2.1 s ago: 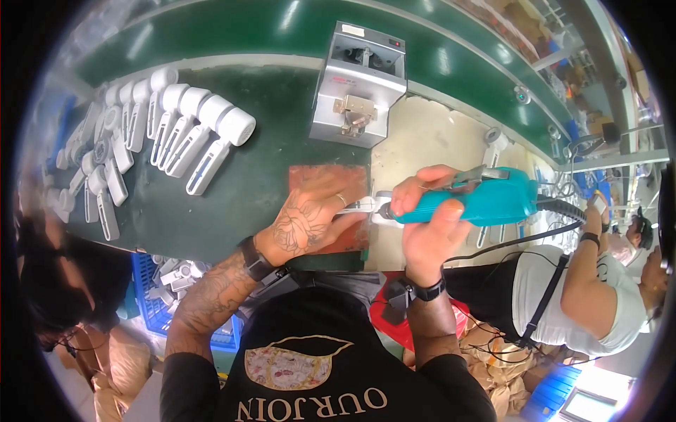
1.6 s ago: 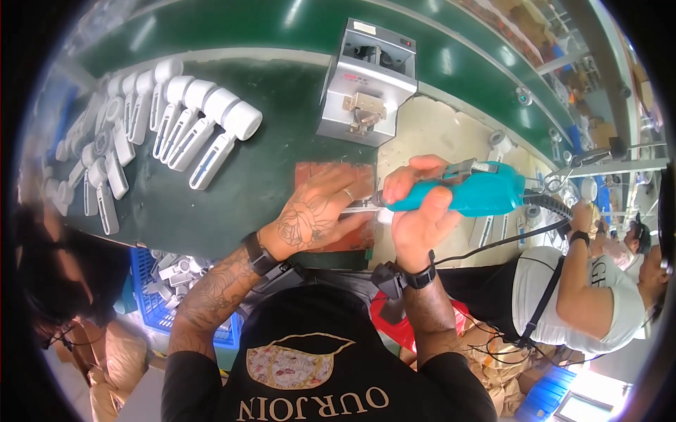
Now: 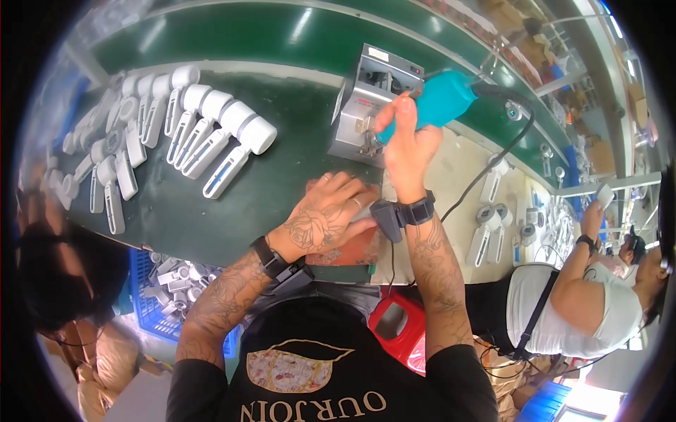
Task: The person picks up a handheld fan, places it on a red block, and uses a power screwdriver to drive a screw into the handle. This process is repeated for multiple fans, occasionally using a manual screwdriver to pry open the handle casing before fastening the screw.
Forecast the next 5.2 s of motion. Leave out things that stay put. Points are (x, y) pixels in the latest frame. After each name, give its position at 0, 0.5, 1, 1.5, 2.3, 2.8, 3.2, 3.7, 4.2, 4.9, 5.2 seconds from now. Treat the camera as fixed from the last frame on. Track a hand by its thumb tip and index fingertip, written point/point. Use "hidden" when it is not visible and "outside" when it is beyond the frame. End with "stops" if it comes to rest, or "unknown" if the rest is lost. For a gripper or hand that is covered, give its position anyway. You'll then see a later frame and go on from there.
teal power screwdriver: (431, 107) (453, 172) (444, 177) (441, 116) (461, 203) (448, 200) (486, 257) (485, 267) (466, 260) (469, 281) (477, 276)
white handheld fan: (364, 211) (370, 211) (370, 210) (365, 208) (369, 209) (369, 209) (369, 231) (305, 180) (74, 162) hidden hidden
left hand: (369, 223)/(378, 193) (366, 222)/(372, 192) (367, 221)/(373, 193) (359, 214)/(370, 191) (361, 216)/(372, 195) (359, 216)/(374, 191) (347, 240)/(358, 215) (266, 210)/(265, 182) (77, 162)/(81, 159) (468, 196)/(453, 176) (450, 197)/(446, 180)
right hand: (405, 96)/(392, 100) (432, 167)/(413, 155) (418, 171)/(402, 173) (413, 105)/(400, 104) (441, 197)/(422, 181) (417, 198)/(406, 192) (494, 262)/(465, 229) (493, 273)/(467, 243) (468, 267)/(445, 237) (456, 293)/(440, 258) (469, 283)/(454, 252)

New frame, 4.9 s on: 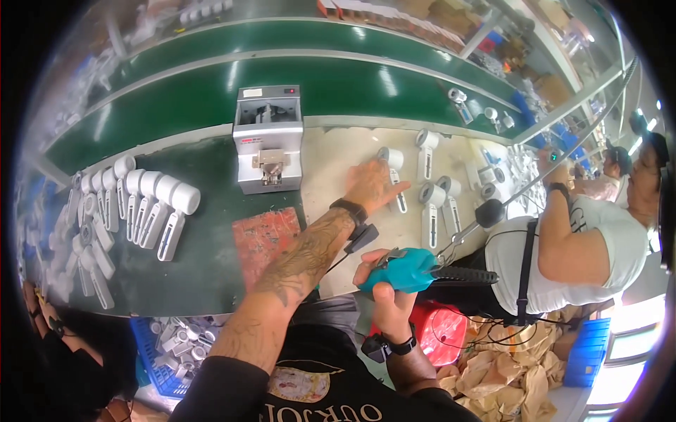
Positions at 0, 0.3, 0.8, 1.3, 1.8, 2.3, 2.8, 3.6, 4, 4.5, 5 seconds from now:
teal power screwdriver: (401, 271) (412, 262) (373, 172) (299, 118) (331, 164) (330, 166) (302, 119) (346, 191) (341, 186) (409, 264) (390, 261)
white handheld fan: (395, 177) (378, 185) (302, 226) (289, 229) (294, 229) (294, 228) (288, 230) (291, 230) (293, 224) (225, 225) hidden
left hand: (403, 185)/(382, 171) (380, 193)/(370, 179) (291, 235)/(288, 216) (294, 240)/(292, 213) (294, 239)/(290, 214) (297, 240)/(288, 215) (288, 236)/(291, 215) (288, 236)/(292, 217) (291, 231)/(293, 211) (226, 246)/(210, 229) (110, 189)/(98, 177)
right hand: (380, 288)/(368, 257) (396, 273)/(383, 246) (356, 172)/(324, 160) (267, 123)/(265, 129) (299, 171)/(296, 168) (299, 174)/(297, 179) (273, 120)/(268, 127) (315, 194)/(307, 191) (308, 194)/(304, 198) (450, 265)/(399, 243) (373, 279)/(356, 251)

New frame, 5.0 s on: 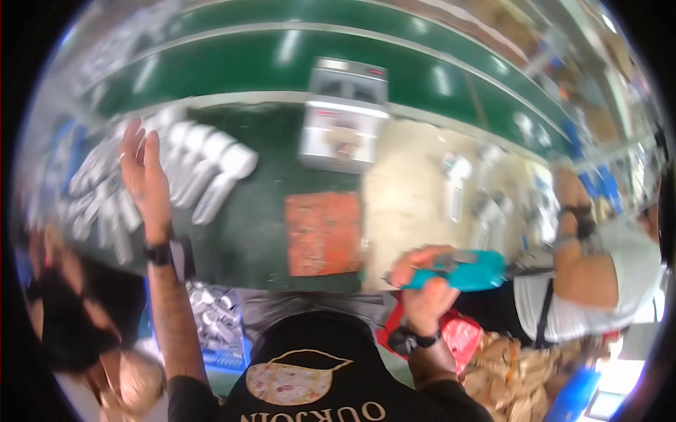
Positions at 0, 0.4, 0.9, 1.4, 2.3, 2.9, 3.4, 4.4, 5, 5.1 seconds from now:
teal power screwdriver: (456, 272) (471, 289) (482, 278) (417, 122) (456, 208) (363, 179) stops
white handheld fan: (455, 185) (455, 185) (425, 200) (358, 220) (361, 240) (335, 240) (337, 248) stops
white fan handle cover: hidden hidden hidden hidden hidden (346, 266) (355, 269) (375, 258) (376, 266) (371, 266)
left hand: (150, 137)/(138, 123) (461, 197)/(447, 179) (416, 208)/(413, 194) (352, 231)/(351, 204) (347, 259)/(351, 243) (322, 250)/(345, 243) stops
right hand: (440, 288)/(419, 254) (448, 306)/(431, 268) (462, 293)/(442, 260) (400, 111)/(377, 112) (447, 211)/(440, 180) (341, 279)/(352, 242) (339, 281)/(359, 250) (358, 264)/(368, 240) (358, 272)/(371, 245) (355, 272)/(368, 246)

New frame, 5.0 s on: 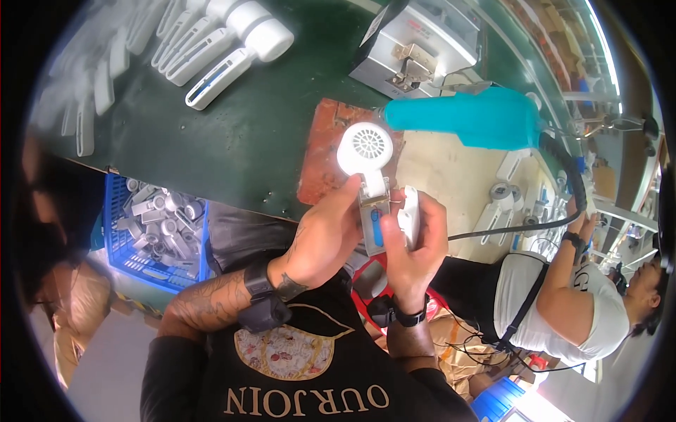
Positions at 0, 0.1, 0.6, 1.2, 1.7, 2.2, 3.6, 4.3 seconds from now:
teal power screwdriver: (467, 116) (467, 116) (467, 116) (467, 116) (467, 116) (467, 116) (522, 183) (581, 138)
white handheld fan: (371, 185) (371, 186) (371, 188) (370, 182) (349, 179) (342, 168) (365, 139) (406, 156)
white fan handle cover: (409, 217) (403, 217) (419, 210) (380, 213) (369, 215) (352, 206) hidden hidden
left hand: (354, 176)/(385, 175) (355, 177)/(385, 177) (373, 189)/(393, 187) (346, 171)/(388, 177) (365, 189)/(381, 172) (336, 167)/(356, 144) (357, 164)/(361, 127) (394, 164)/(409, 136)
right hand: (385, 218)/(409, 192) (381, 217)/(406, 192) (404, 223)/(425, 189) (368, 219)/(399, 191) (350, 233)/(392, 201) (361, 231)/(362, 226) (484, 164)/(495, 142) (545, 110)/(523, 87)

